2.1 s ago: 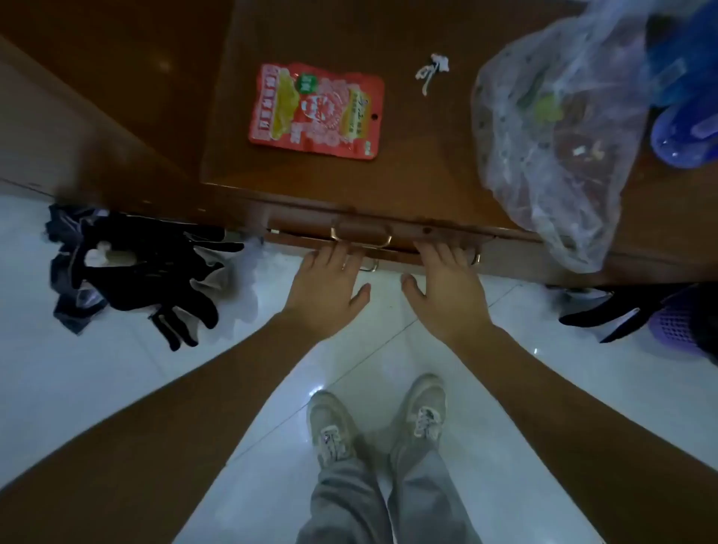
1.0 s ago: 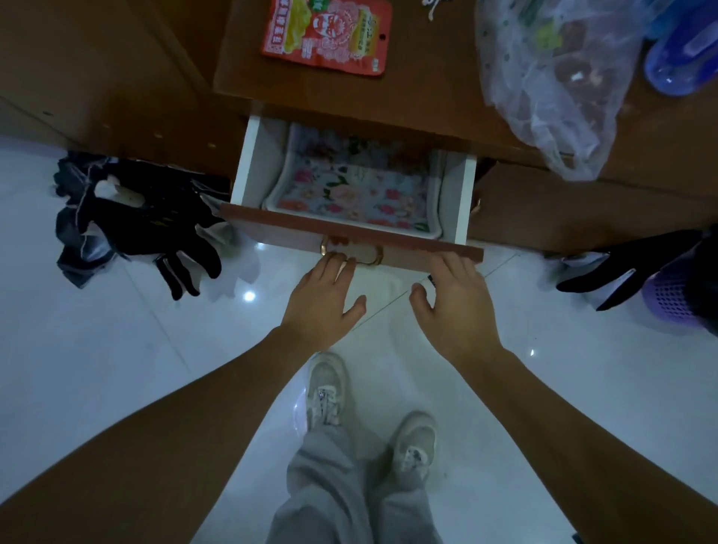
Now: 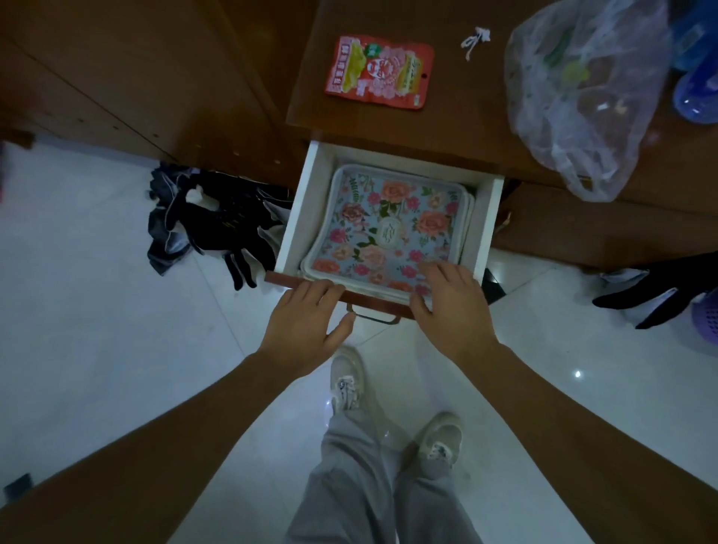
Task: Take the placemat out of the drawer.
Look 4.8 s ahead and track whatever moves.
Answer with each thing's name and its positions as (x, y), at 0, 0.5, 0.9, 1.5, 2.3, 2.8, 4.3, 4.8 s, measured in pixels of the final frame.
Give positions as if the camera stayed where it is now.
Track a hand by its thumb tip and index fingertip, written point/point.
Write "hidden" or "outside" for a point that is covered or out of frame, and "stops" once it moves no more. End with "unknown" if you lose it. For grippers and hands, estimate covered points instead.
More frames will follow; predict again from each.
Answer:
left hand: (348, 312)/(336, 291) (293, 284)/(289, 268) (283, 286)/(275, 273) (318, 282)/(277, 276) (342, 292)/(299, 286) (354, 259)/(323, 262) unknown
right hand: (418, 294)/(423, 273) (351, 280)/(353, 254) (319, 267)/(312, 250) (332, 269)/(305, 263) (331, 263)/(317, 259) (338, 243)/(333, 234) unknown

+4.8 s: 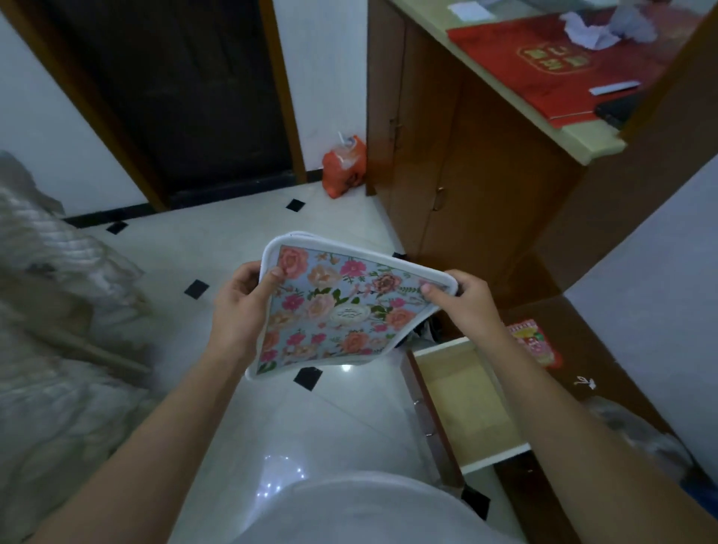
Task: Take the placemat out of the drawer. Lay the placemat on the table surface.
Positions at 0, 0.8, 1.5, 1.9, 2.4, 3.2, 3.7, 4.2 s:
pink floral placemat: (346, 308) (157, 351) outside outside hidden outside outside outside
left hand: (278, 268)/(282, 267) (23, 390)/(18, 386) outside unknown
right hand: (423, 289)/(426, 288) (216, 254)/(215, 253) outside outside outside outside outside outside

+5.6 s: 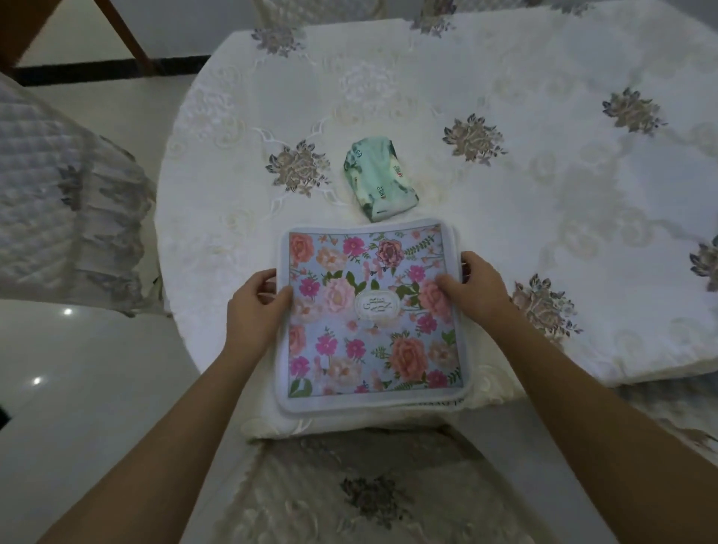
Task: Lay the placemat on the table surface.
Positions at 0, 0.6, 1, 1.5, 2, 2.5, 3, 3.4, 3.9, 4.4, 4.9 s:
pink floral placemat: (374, 312) (373, 316) (373, 325) (476, 379) outside outside outside outside outside outside outside
left hand: (288, 286)/(282, 274) (296, 323)/(278, 305) (286, 316)/(273, 307) (359, 356)/(351, 347) outside outside outside outside outside outside outside
right hand: (435, 273)/(449, 269) (448, 313)/(464, 290) (450, 320)/(460, 314) (596, 404)/(600, 396) outside outside outside outside outside outside outside

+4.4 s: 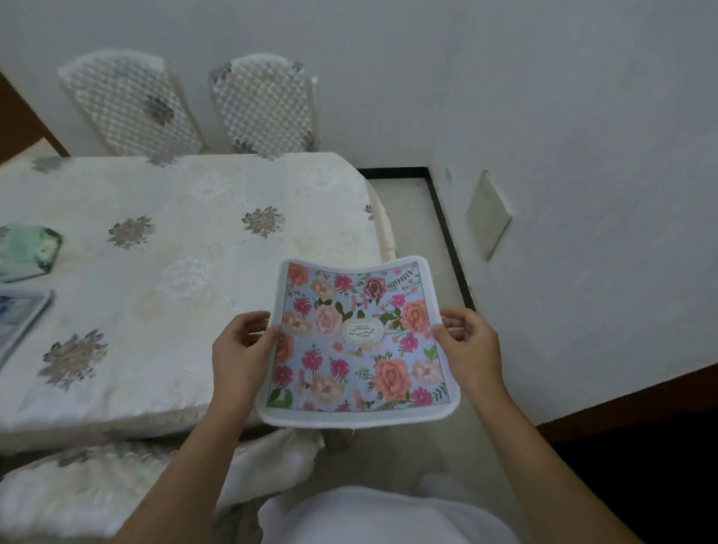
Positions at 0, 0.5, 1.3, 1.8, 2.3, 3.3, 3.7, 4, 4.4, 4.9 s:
pink floral placemat: (358, 339) (288, 308) (279, 324) (231, 321) (235, 331) (274, 227) (292, 245) (312, 246) (316, 242) (321, 250)
left hand: (275, 324)/(269, 317) (215, 337)/(207, 337) (243, 382)/(228, 379) (195, 389)/(180, 388) (239, 389)/(222, 398) (245, 263)/(232, 263) (301, 278)/(288, 283) (319, 273)/(307, 288) (345, 272)/(341, 290) (366, 262)/(359, 264)
right hand: (436, 325)/(441, 315) (332, 262)/(330, 254) (312, 274)/(298, 266) (255, 263)/(240, 260) (258, 277)/(241, 274) (306, 189)/(293, 184) (308, 207)/(294, 207) (328, 210)/(314, 212) (301, 209)/(293, 212) (275, 232)/(270, 238)

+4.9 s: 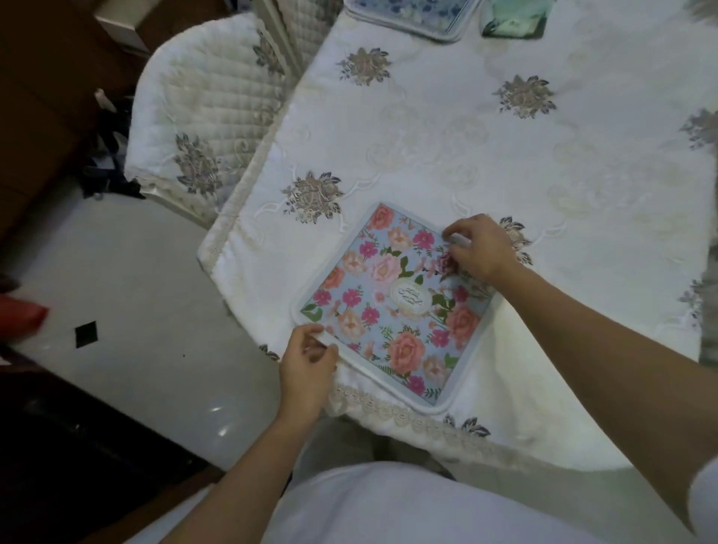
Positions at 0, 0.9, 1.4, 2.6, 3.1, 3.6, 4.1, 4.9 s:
pink floral placemat: (398, 303) (392, 337) (420, 309) (419, 321) stops
left hand: (331, 347)/(324, 332) (322, 323)/(321, 312) (346, 305)/(348, 294) (414, 278)/(417, 255) (420, 274)/(423, 250) (401, 265)/(402, 246) (391, 267)/(392, 246) (336, 381)/(338, 352)
right hand: (451, 247)/(444, 239) (466, 390)/(471, 371) (502, 354)/(504, 333) (434, 284)/(443, 260) (433, 281)/(444, 255) (451, 284)/(459, 261) (484, 301)/(496, 277) (441, 430)/(465, 400)

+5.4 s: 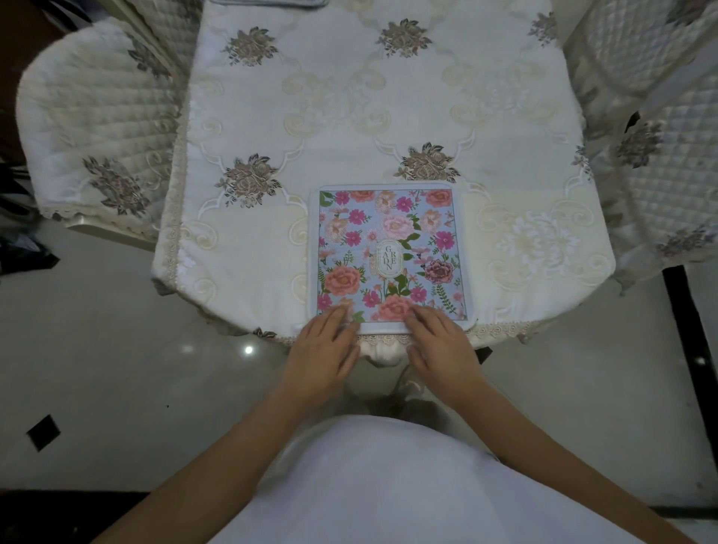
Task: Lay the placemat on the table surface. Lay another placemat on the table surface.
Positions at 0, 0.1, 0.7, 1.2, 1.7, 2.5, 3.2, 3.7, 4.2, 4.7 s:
left hand: (355, 346)/(352, 327) (349, 344)/(347, 326) (344, 328)/(346, 308) (365, 334)/(366, 316) (340, 325)/(339, 305) (365, 207)/(356, 198) (340, 263)/(331, 252) (358, 341)/(334, 331) (209, 448)/(188, 438) (35, 487)/(31, 474)
right hand: (410, 344)/(408, 316) (427, 339)/(425, 318) (435, 330)/(432, 301) (406, 344)/(398, 319) (449, 323)/(447, 299) (417, 204)/(421, 182) (444, 273)/(446, 245) (452, 329)/(451, 299) (314, 374)/(304, 350) (135, 417)/(129, 384)

